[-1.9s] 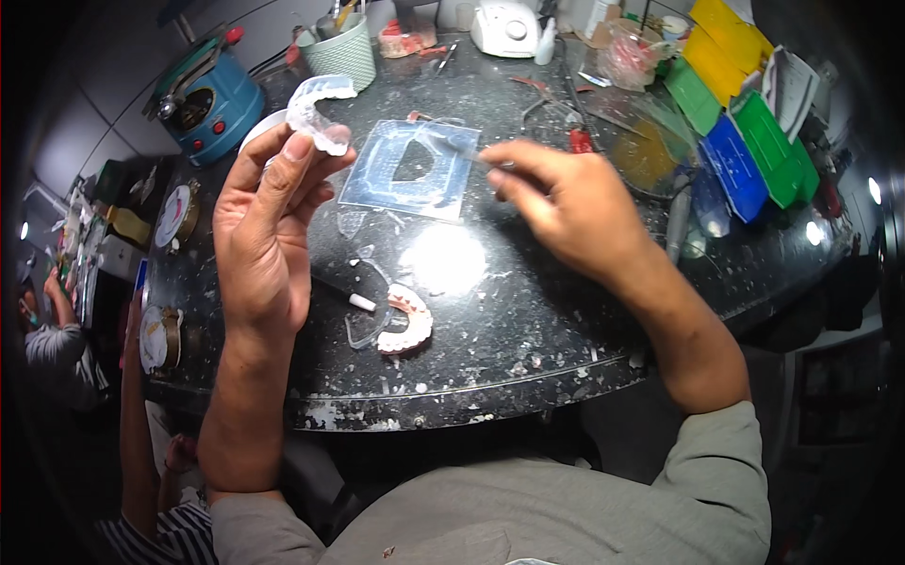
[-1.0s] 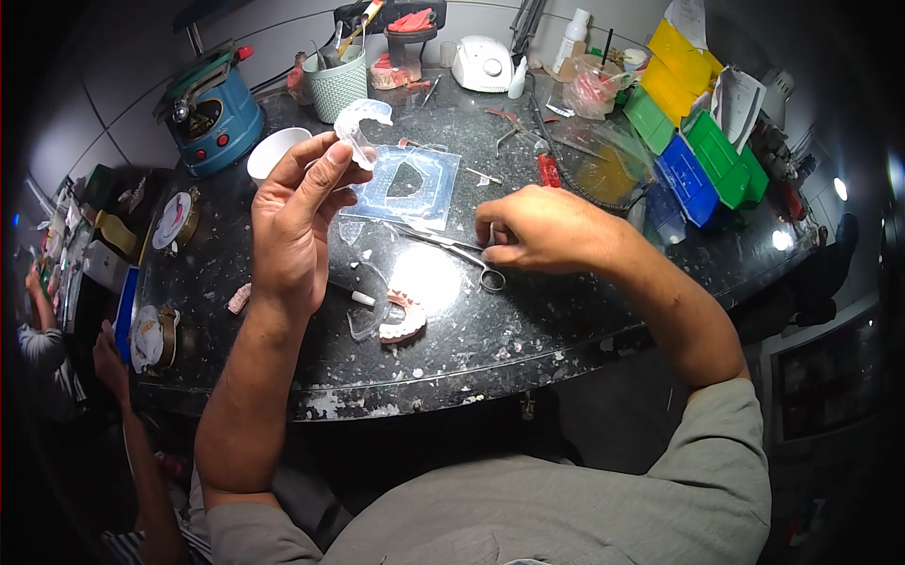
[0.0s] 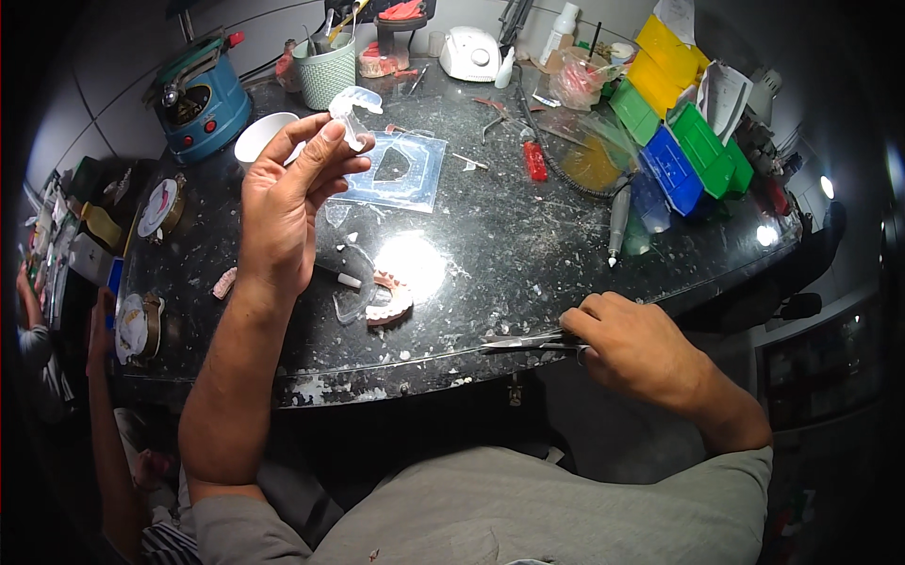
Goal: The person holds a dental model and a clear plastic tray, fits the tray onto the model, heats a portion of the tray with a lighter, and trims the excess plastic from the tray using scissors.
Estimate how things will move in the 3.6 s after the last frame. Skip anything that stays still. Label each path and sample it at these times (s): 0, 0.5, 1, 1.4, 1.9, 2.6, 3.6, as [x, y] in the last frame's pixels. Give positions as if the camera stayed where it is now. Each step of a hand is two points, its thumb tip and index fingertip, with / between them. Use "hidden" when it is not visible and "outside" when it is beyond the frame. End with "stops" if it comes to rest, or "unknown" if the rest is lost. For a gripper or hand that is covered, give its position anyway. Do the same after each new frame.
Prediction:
clear plastic dental tray: [348, 113] [350, 106] [363, 133] [367, 137] [378, 138] stops
metal scissors: [544, 342] [534, 224] [404, 205] [409, 200] stops
left hand: [331, 125]/[342, 119] [326, 126]/[339, 107] [347, 141]/[354, 136] [350, 150]/[355, 137] stops
right hand: [594, 354]/[578, 324] [522, 308]/[513, 283] [393, 296]/[420, 241] [395, 289]/[432, 249] [392, 280]/[434, 249] [388, 278]/[434, 260] [384, 277]/[432, 259]

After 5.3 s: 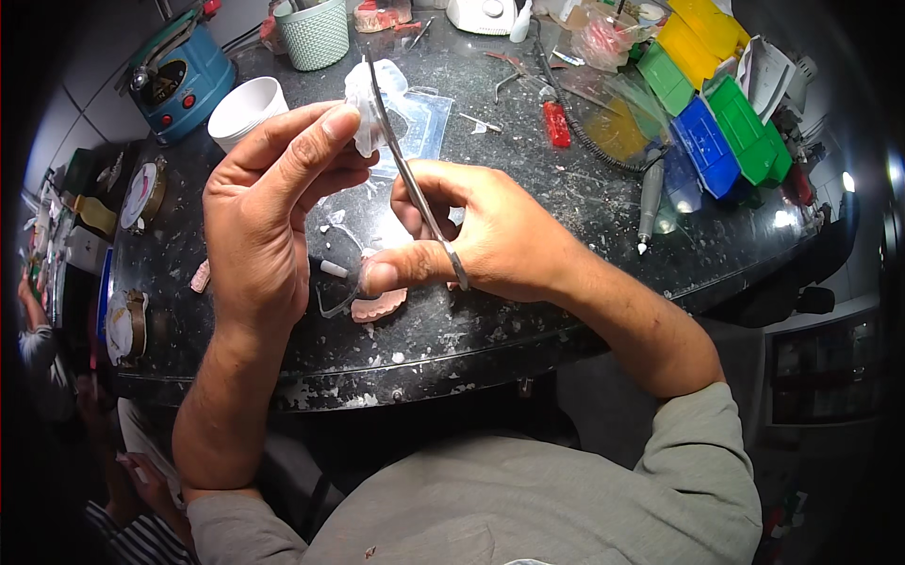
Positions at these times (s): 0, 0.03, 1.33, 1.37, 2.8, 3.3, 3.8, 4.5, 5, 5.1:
clear plastic dental tray: [368, 99] [368, 99] [367, 96] [367, 96] [315, 68] stops
left hand: [323, 128]/[343, 103] [324, 131]/[344, 103] [321, 134]/[341, 102] [321, 134]/[342, 102] [268, 113]/[292, 75] stops
right hand: [367, 288]/[424, 233] [367, 288]/[426, 232] [364, 296]/[428, 231] [365, 295]/[427, 231] [398, 280]/[465, 239] [403, 271]/[468, 241] [402, 269]/[471, 245] [409, 279]/[475, 244] stops

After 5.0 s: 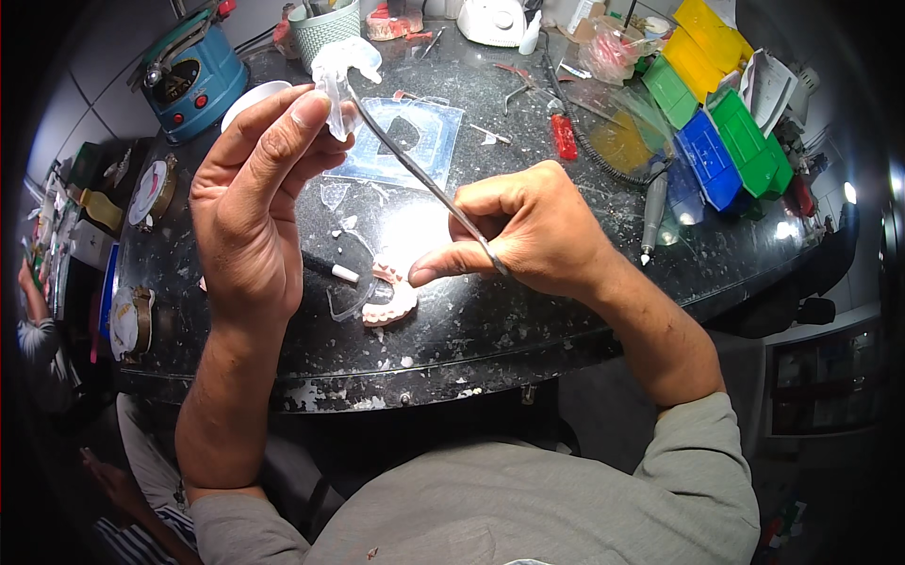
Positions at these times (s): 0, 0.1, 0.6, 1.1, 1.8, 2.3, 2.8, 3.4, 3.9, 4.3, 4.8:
clear plastic dental tray: [334, 78] [335, 77] [330, 76] [396, 102] [327, 117] [348, 148] [440, 117] [411, 152] [442, 121] [439, 108] [419, 142]
metal scissors: [423, 175] [423, 175] [455, 161] [557, 100] [505, 183] [518, 230] stops
large pink dental model: [397, 298] [397, 298] [397, 298] [397, 298] [397, 298] [397, 298] [397, 298] [397, 298] [406, 290] [399, 186] [394, 166]
left hand: [288, 116]/[314, 84] [288, 115]/[313, 81] [285, 117]/[311, 80] [347, 143]/[370, 110] [333, 125]/[365, 84] [342, 155]/[374, 86] [384, 151]/[400, 140] [382, 157]/[403, 141] [389, 281]/[411, 246] [383, 181]/[392, 151] [346, 128]/[402, 134]
right hand: [422, 282]/[484, 252] [423, 281]/[485, 253] [421, 277]/[477, 234] [436, 190]/[447, 143] [546, 215]/[531, 150] [469, 154]/[446, 101] [477, 123]/[458, 110] [459, 143]/[440, 130] [477, 115]/[459, 110] [467, 111]/[453, 110] [439, 141]/[433, 138]

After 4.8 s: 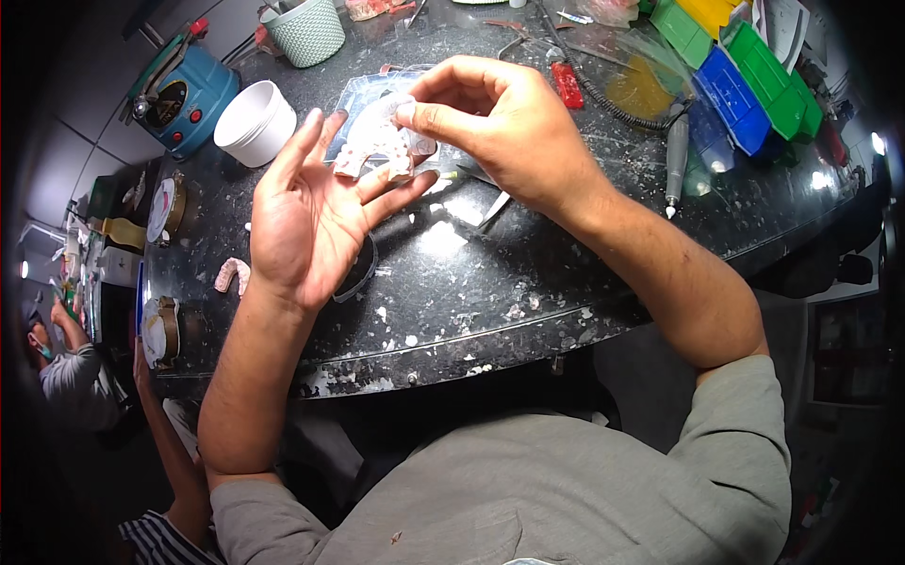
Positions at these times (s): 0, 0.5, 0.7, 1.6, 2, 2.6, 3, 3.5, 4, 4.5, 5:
clear plastic dental tray: [393, 113] [380, 128] [369, 121] [400, 132] [383, 109] [365, 111] [380, 106] [399, 110] [397, 134] [409, 144] [410, 150]
large pink dental model: [373, 141] [380, 137] [369, 131] [401, 142] [384, 118] [361, 123] [374, 125] [389, 132] [393, 157] [404, 167] [405, 174]
left hand: [318, 114]/[383, 107] [336, 123]/[366, 107] [331, 126]/[356, 96] [367, 127]/[392, 166] [351, 114]/[388, 151] [325, 109]/[373, 150] [301, 126]/[372, 110] [327, 120]/[380, 104] [313, 141]/[383, 117] [335, 150]/[407, 126] [348, 154]/[414, 131]
right hand: [412, 107]/[410, 106] [401, 116]/[409, 118] [406, 104]/[414, 119] [410, 97]/[386, 125] [400, 88]/[392, 138] [399, 111]/[422, 168] [402, 92]/[432, 171] [404, 105]/[416, 179] [428, 114]/[406, 133] [440, 118]/[424, 136] [425, 130]/[409, 140]

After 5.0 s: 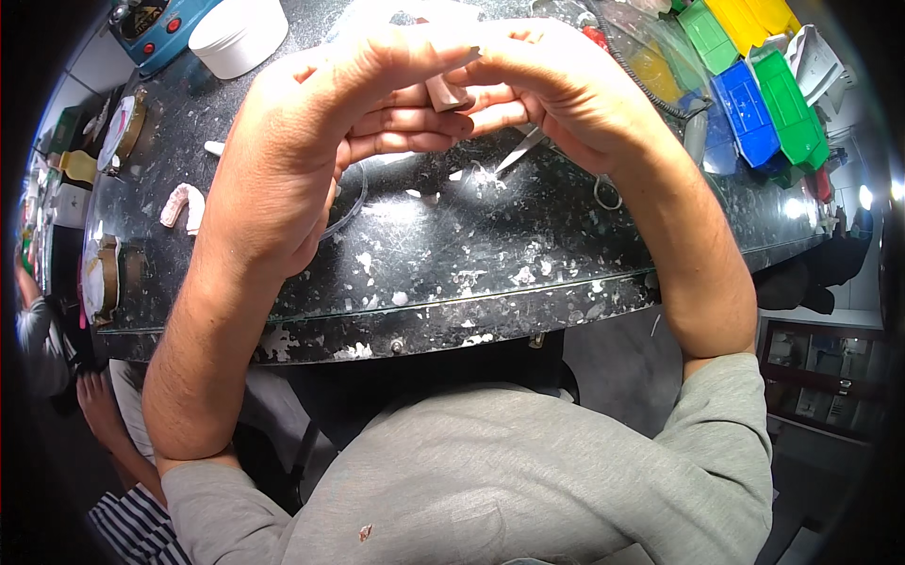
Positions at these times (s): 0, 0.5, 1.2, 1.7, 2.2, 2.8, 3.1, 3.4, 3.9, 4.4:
clear plastic dental tray: [441, 64] [435, 54] [429, 41] [390, 10] [392, 25] [406, 81] [410, 83] [389, 65] [394, 60] [377, 58]
large pink dental model: [443, 82] [440, 71] [436, 58] [391, 17] [393, 28] [409, 81] [412, 83] [390, 67] [386, 70] [374, 63]
left hand: [386, 31]/[448, 44] [329, 21]/[435, 47] [322, 22]/[437, 44] [407, 72]/outside [419, 75]/outside [355, 22]/[419, 51] [356, 15]/[425, 48] [332, 16]/[405, 41] [340, 20]/[397, 60] [330, 7]/[403, 35]
right hand: [464, 46]/[429, 59] [441, 51]/[417, 74] [421, 39]/[402, 58] [455, 35]/outside outside/[431, 5] [434, 33]/[431, 72] [439, 47]/[421, 59] [437, 41]/[407, 50] [464, 44]/[462, 9] [451, 15]/outside

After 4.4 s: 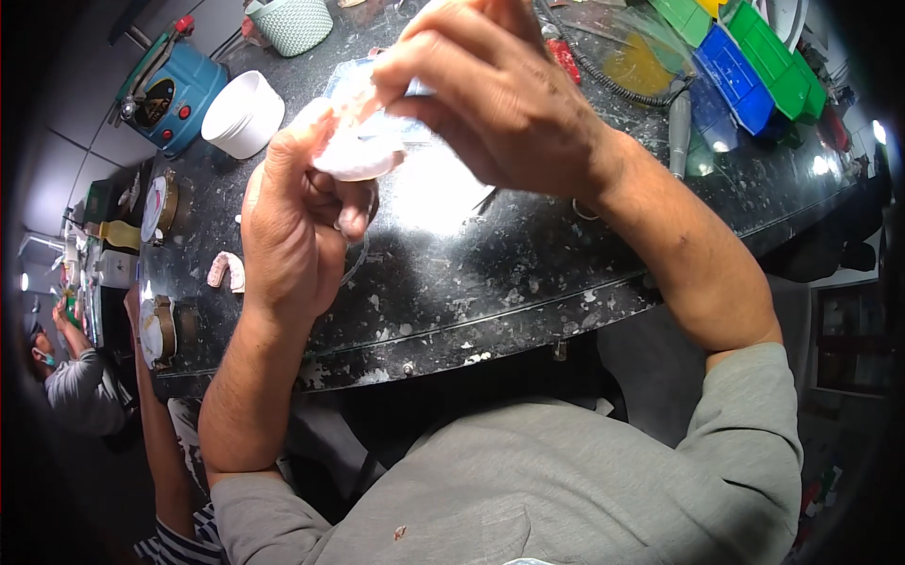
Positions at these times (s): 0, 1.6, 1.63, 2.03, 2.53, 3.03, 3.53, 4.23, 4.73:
clear plastic dental tray: [346, 138] [333, 152] [330, 153] [357, 157] [362, 162] [337, 147] [359, 157] [361, 129] [382, 126]
large pink dental model: [348, 141] [337, 152] [334, 153] [359, 159] [364, 164] [342, 147] [361, 160] [367, 136] [387, 131]
left hand: [299, 106]/[367, 110] [258, 140]/[341, 106] [259, 142]/[340, 106] [298, 117]/[368, 141] [314, 140]/[368, 129] [278, 118]/[365, 129] [296, 147]/[358, 107] [357, 128]/[371, 122] [375, 164]/[356, 128]
right hand: [395, 87]/[385, 69] [402, 88]/[407, 58] [396, 95]/[390, 46] [385, 125]/[363, 111] [384, 133]/[360, 131] [396, 102]/[372, 113] [376, 92]/[347, 108] [408, 64]/[387, 109] [385, 170]/[386, 105]

